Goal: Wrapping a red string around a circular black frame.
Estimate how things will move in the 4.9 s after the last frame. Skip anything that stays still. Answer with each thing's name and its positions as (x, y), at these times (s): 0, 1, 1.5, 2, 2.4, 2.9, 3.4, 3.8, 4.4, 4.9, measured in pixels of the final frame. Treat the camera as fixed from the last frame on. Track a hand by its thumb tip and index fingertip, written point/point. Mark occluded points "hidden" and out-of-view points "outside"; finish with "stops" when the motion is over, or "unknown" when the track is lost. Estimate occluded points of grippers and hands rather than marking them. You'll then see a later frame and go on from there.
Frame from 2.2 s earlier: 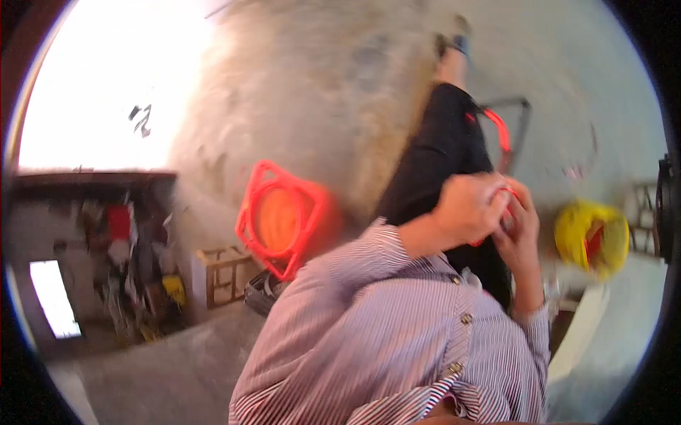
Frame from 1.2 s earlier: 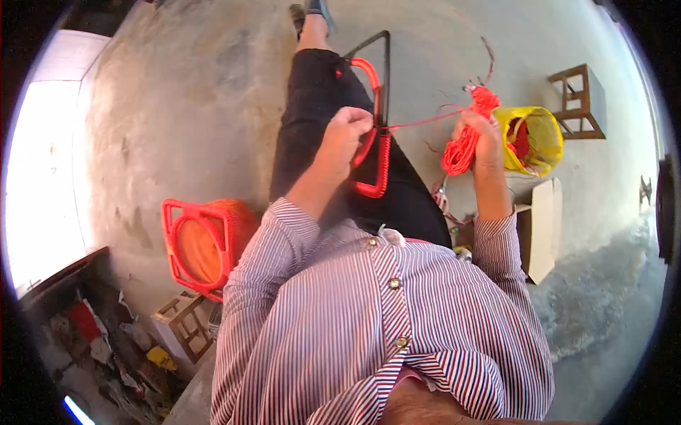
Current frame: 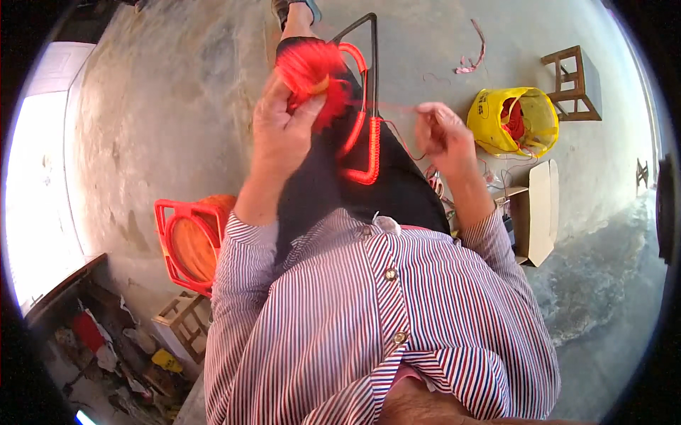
black metal frame with ring, partly wrapped in red: (360, 101) (368, 100) (366, 100) (366, 80) (362, 99) (356, 95) (366, 90) (366, 95) stops
bundle of red string: (313, 83) (554, 138) (462, 131) (523, 166) (384, 143) (361, 137) (391, 119) (532, 115) (449, 123) (470, 152)
left hand: (328, 94)/(333, 71) (370, 120)/(377, 114) (371, 118)/(376, 115) (387, 107)/(384, 86) (359, 128)/(350, 133) (351, 126)/(339, 126) (325, 75)/(329, 78) (360, 120)/(360, 95) (374, 112)/(378, 112) (386, 130)/(379, 122)
right hand: (437, 116)/(411, 113) (572, 145)/(561, 110) (455, 131)/(447, 118) (531, 178)/(492, 130) (392, 151)/(392, 139) (380, 141)/(381, 124) (389, 129)/(391, 102) (548, 103)/(538, 102) (443, 118)/(448, 122) (468, 131)/(463, 132)

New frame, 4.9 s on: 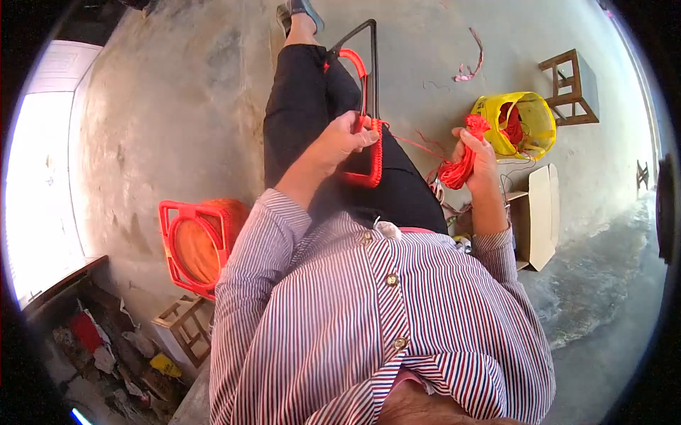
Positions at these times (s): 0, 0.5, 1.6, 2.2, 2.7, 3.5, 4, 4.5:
black metal frame with ring, partly wrapped in red: (360, 102) (366, 74) (278, 174) (266, 203) (287, 187) (307, 180) (304, 175) (301, 182)
bundle of red string: (464, 154) (466, 173) (398, 179) (411, 196) (552, 173) (335, 168) (359, 223) (375, 191)
left hand: (381, 134)/(374, 127) (436, 131)/(406, 114) (347, 157)/(339, 171) (339, 196)/(343, 196) (344, 171)/(365, 190) (319, 180)/(340, 161) (362, 230)/(359, 190) (329, 207)/(340, 160)
right hand: (461, 134)/(456, 135) (469, 155)/(465, 158) (382, 171)/(374, 163) (406, 191)/(398, 190) (569, 161)/(562, 151) (405, 171)/(396, 173) (392, 225)/(374, 212) (416, 179)/(409, 168)

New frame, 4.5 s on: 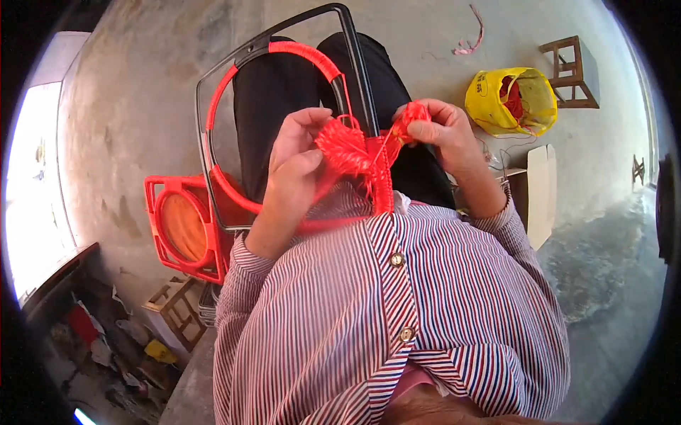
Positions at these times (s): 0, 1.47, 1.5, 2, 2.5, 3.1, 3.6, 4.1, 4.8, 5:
black metal frame with ring, partly wrapped in red: (285, 122) (271, 128) (273, 128) (271, 130) (273, 129) (275, 130) (270, 135) (279, 123) (279, 115) (267, 127)
bundle of red string: (367, 143) (416, 132) (405, 141) (462, 128) (550, 126) (368, 156) (317, 157) (397, 114) (430, 171) (473, 141)
left hand: (316, 156)/(329, 112) (353, 150)/(348, 138) (354, 148)/(350, 137) (330, 141)/(338, 141) (320, 148)/(334, 139) (333, 179)/(336, 145) (303, 167)/(312, 142) (310, 148)/(322, 121) (349, 152)/(352, 133) (345, 158)/(342, 140)
right hand: (410, 132)/(403, 123) (439, 111)/(438, 105) (414, 126)/(415, 118) (464, 111)/(458, 111) (571, 132)/(561, 120) (378, 180)/(358, 137) (345, 161)/(338, 120) (417, 86)/(414, 72) (452, 164)/(432, 148) (489, 143)/(476, 127)

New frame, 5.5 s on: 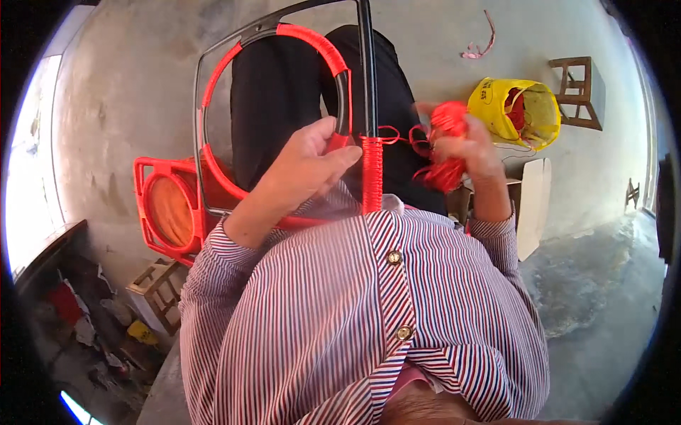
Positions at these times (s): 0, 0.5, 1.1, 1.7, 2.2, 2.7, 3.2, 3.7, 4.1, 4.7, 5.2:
bundle of red string: (445, 147) (467, 170) (352, 118) (336, 96) (549, 163) (472, 148) (393, 259) (407, 132) (352, 118) (461, 121) (478, 143)
left hand: (361, 148)/(359, 144) (353, 129)/(350, 148) (333, 109)/(340, 87) (339, 129)/(359, 115) (338, 124)/(345, 104) (356, 136)/(347, 126) (381, 139)/(345, 95) (329, 107)/(350, 112) (339, 135)/(344, 130) (342, 117)/(355, 97) (340, 123)/(356, 119)
right hand: (445, 143)/(434, 121) (465, 152)/(466, 152) (373, 131)/(357, 100) (394, 129)/(397, 108) (572, 145)/(557, 130) (461, 136)/(459, 128) (434, 272)/(379, 245) (401, 117)/(394, 86) (368, 130)/(353, 106) (468, 110)/(451, 102) (476, 130)/(473, 132)

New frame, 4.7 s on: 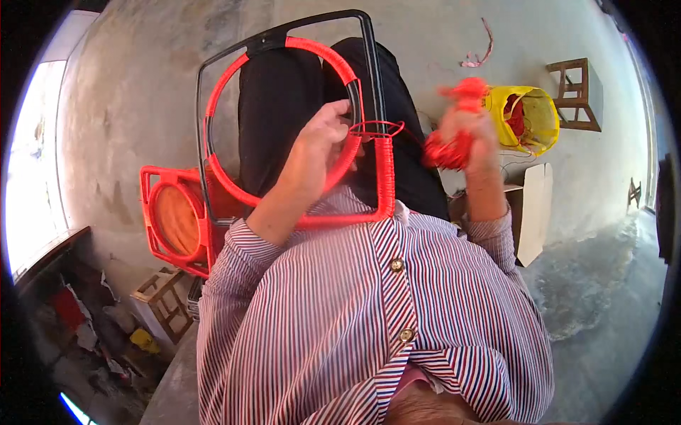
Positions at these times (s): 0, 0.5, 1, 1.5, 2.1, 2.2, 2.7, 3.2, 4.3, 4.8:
black metal frame with ring, partly wrapped in red: (292, 121) (289, 122) (277, 126) (287, 123) (287, 121) (283, 123) stops
bundle of red string: (458, 127) (476, 149) (456, 175) (374, 109) (332, 108) (387, 112) (498, 151) (446, 168) (374, 146) (421, 110)
left hand: (343, 128)/(355, 108) (342, 133)/(357, 129) (326, 133)/(328, 137) (325, 119)/(337, 99) (335, 151)/(349, 136) (336, 144)/(352, 130) (343, 139)/(352, 123) (348, 145)/(344, 140) (317, 118)/(334, 124) (307, 119)/(318, 112)
right hand: (464, 117)/(448, 110) (473, 136)/(470, 138) (445, 167)/(446, 168) (388, 121)/(380, 96) (384, 141)/(389, 121) (424, 135)/(420, 117) (490, 122)/(470, 115) (443, 146)/(439, 129) (390, 127)/(393, 71) (424, 121)/(421, 103)

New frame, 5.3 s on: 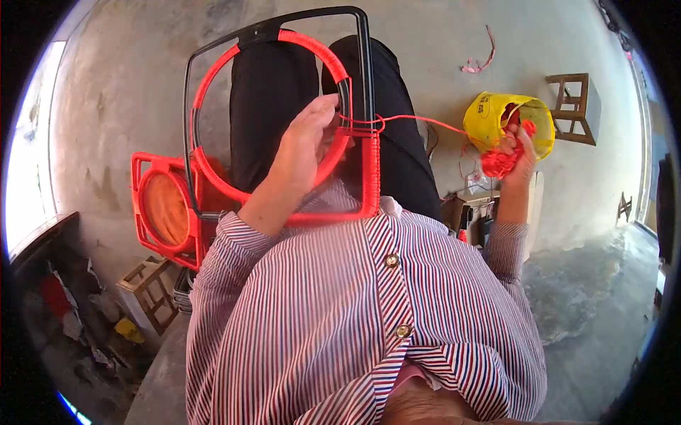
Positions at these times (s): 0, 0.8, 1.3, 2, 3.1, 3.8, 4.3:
bundle of red string: (508, 152) (432, 145) (406, 152) (452, 141) (338, 103) (406, 152) (524, 135)
left hand: (326, 109)/(344, 98) (341, 121)/(347, 128) (337, 131)/(338, 137) (329, 129)/(343, 123) (338, 134)/(349, 122) (342, 134)/(346, 128) (332, 122)/(345, 123)
right hand: (517, 132)/(512, 125) (424, 123)/(421, 120) (386, 138)/(387, 131) (447, 119)/(441, 115) (393, 133)/(391, 110) (403, 139)/(399, 124) (539, 116)/(529, 111)

